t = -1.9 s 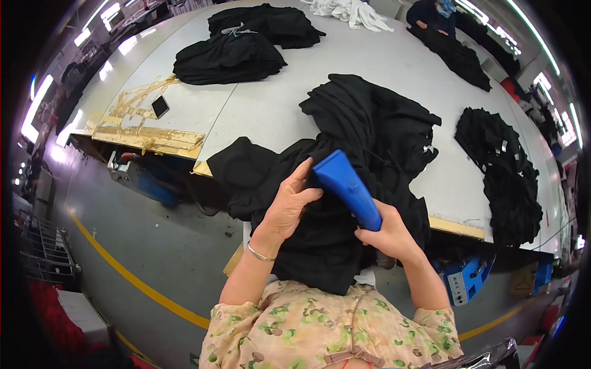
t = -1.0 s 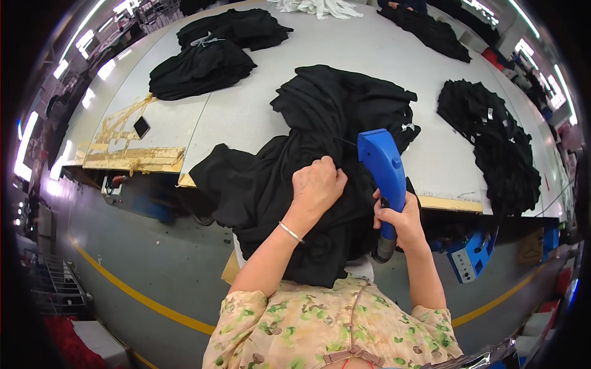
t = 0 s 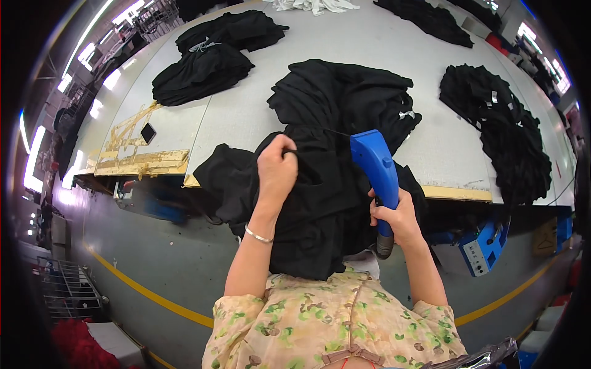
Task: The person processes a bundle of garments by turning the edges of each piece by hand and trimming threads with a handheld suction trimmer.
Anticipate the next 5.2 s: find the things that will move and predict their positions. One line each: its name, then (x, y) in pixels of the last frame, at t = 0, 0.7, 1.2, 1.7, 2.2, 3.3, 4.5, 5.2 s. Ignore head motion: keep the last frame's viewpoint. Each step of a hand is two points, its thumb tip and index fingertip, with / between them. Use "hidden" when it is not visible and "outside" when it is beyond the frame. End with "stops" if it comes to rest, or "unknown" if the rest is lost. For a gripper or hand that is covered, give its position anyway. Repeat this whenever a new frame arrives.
blue handheld suction thread trimmer: (380, 175) (327, 178) (323, 175) (340, 162) (358, 159) (367, 163) (354, 171) (355, 176)
bundle of black garments: (320, 166) (305, 163) (287, 168) (285, 167) (296, 162) (305, 162) stops
left hand: (290, 154)/(292, 150) (280, 165)/(283, 158) (257, 174)/(263, 164) (266, 179)/(265, 165) (281, 162)/(292, 155) (288, 182)/(289, 160) (297, 174)/(301, 159) (296, 175)/(300, 164)
right hand: (373, 211)/(371, 196) (340, 219)/(334, 200) (330, 224)/(328, 206) (336, 212)/(333, 195) (351, 201)/(351, 187) (360, 203)/(360, 189) (354, 215)/(351, 194) (357, 220)/(355, 205)

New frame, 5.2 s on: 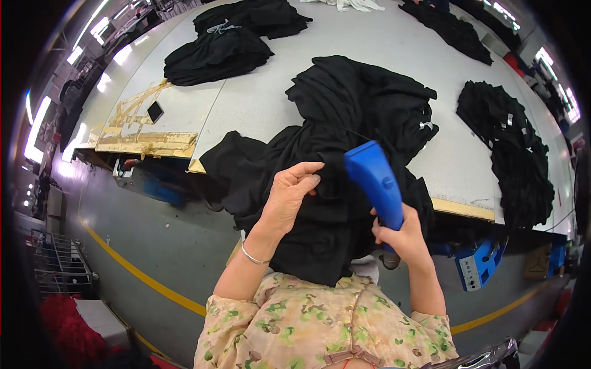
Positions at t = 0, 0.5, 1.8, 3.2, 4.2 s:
blue handheld suction thread trimmer: (379, 185) (368, 192) (360, 178) (387, 172) (394, 174)
left hand: (319, 177)/(323, 166) (273, 160)/(274, 144) (300, 169)/(305, 163) (306, 165)/(317, 153) (194, 154)/(191, 149)
right hand: (375, 230)/(375, 215) (372, 233)/(369, 217) (357, 227)/(356, 211) (376, 214)/(376, 201) (382, 212)/(382, 198)

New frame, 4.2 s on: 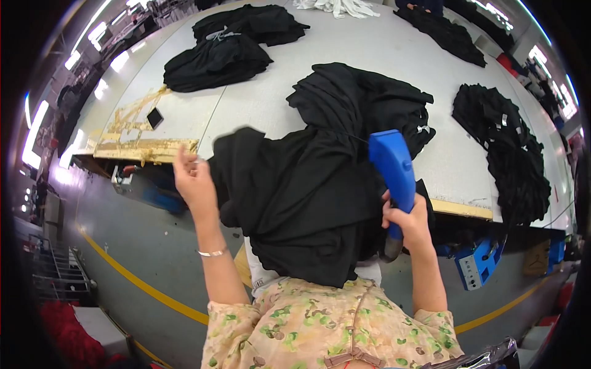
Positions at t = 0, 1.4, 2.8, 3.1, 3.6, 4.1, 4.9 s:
blue handheld suction thread trimmer: (397, 175) (413, 183) (347, 192) (347, 191) (381, 175) (379, 171) (406, 174)
bundle of black garments: (326, 169) (345, 173) (325, 174) (324, 172) (329, 168) (334, 164) (339, 165)
left hand: (201, 159)/(197, 153) (298, 203)/(303, 199) (304, 175)/(309, 168) (303, 174)/(310, 166) (316, 168)/(310, 187) (337, 179)/(342, 155) (367, 177)/(356, 169)
right hand: (386, 212)/(385, 199) (405, 216)/(403, 204) (357, 233)/(353, 219) (355, 234)/(352, 220) (375, 214)/(372, 203) (373, 215)/(372, 200) (394, 204)/(394, 194)

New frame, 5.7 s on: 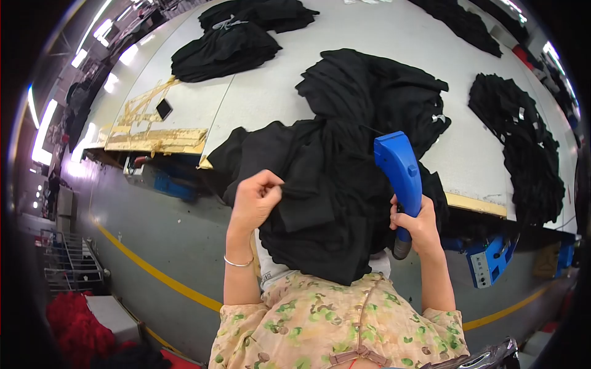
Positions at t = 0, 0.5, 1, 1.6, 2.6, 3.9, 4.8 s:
blue handheld suction thread trimmer: (403, 177) (365, 186) (342, 190) (348, 179) (382, 168) (394, 193) (357, 226)
bundle of black garments: (334, 163) (317, 169) (318, 167) (318, 166) (334, 156) (317, 186) (318, 200)
left hand: (279, 190)/(282, 184) (297, 193)/(299, 177) (303, 176)/(308, 170) (294, 172)/(301, 166) (336, 173)/(342, 142) (297, 247)/(288, 245) (301, 210)/(302, 203)
right hand: (394, 217)/(393, 203) (363, 231)/(364, 216) (353, 237)/(350, 219) (348, 229)/(348, 214) (377, 212)/(378, 200) (383, 231)/(385, 219) (361, 271)/(362, 252)

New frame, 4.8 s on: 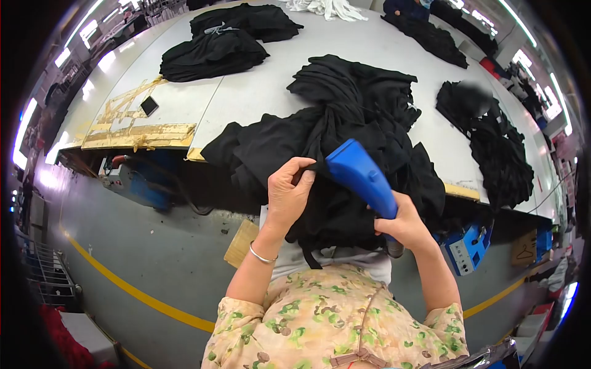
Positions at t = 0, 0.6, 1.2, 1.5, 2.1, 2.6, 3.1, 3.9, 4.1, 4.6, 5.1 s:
blue handheld suction thread trimmer: (365, 180) (346, 173) (355, 166) (367, 165) (363, 161) (357, 160) (391, 159) (389, 171) (380, 176) (359, 172) (347, 171)
bundle of black garments: (331, 156) (314, 137) (312, 141) (320, 144) (323, 137) (324, 139) (330, 143) (332, 155) (331, 152) (321, 148) (320, 143)
left hand: (312, 171)/(314, 163) (302, 149)/(308, 145) (303, 155)/(308, 151) (313, 166)/(309, 170) (331, 161)/(338, 143) (330, 165)/(335, 142) (329, 152)/(322, 138) (316, 194)/(313, 184) (321, 183)/(321, 179) (307, 168)/(311, 162) (303, 161)/(307, 153)
right hand: (374, 221)/(371, 205) (356, 211)/(357, 199) (357, 211)/(357, 198) (366, 208)/(366, 196) (369, 199)/(371, 188) (364, 199)/(366, 187) (384, 196)/(384, 185) (386, 209)/(384, 197) (380, 218)/(379, 205) (364, 214)/(362, 203) (358, 211)/(356, 199)

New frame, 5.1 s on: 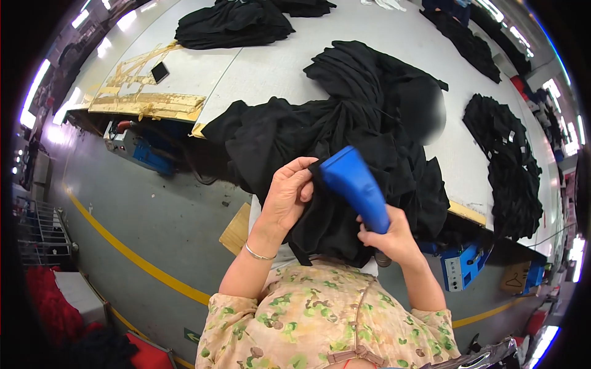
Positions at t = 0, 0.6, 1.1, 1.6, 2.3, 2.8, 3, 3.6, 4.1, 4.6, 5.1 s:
blue handheld suction thread trimmer: (358, 188) (398, 175) (379, 172) (378, 173) (412, 189) (399, 211) (398, 220) (383, 229) (369, 224) (380, 223) (383, 217)
bundle of black garments: (334, 151) (337, 151) (336, 149) (333, 149) (352, 159) (348, 170) (347, 174) (349, 178) (361, 175) (396, 185) (400, 184)
left hand: (311, 169)/(318, 160) (324, 159)/(312, 179) (332, 180)/(339, 165) (330, 183)/(340, 158) (363, 194)/(360, 192) (324, 222)/(321, 220) (331, 225)/(323, 225) (334, 209)/(339, 203) (329, 201)/(335, 193) (320, 191)/(325, 186) (318, 186)/(326, 176)
right hand: (361, 234)/(362, 220) (384, 217)/(385, 205) (374, 219)/(375, 206) (371, 219)/(373, 205) (400, 229)/(402, 216) (389, 252)/(390, 239) (386, 260)/(388, 246) (376, 269)/(378, 256) (370, 269)/(371, 253) (377, 268)/(375, 252) (379, 259)/(374, 242)

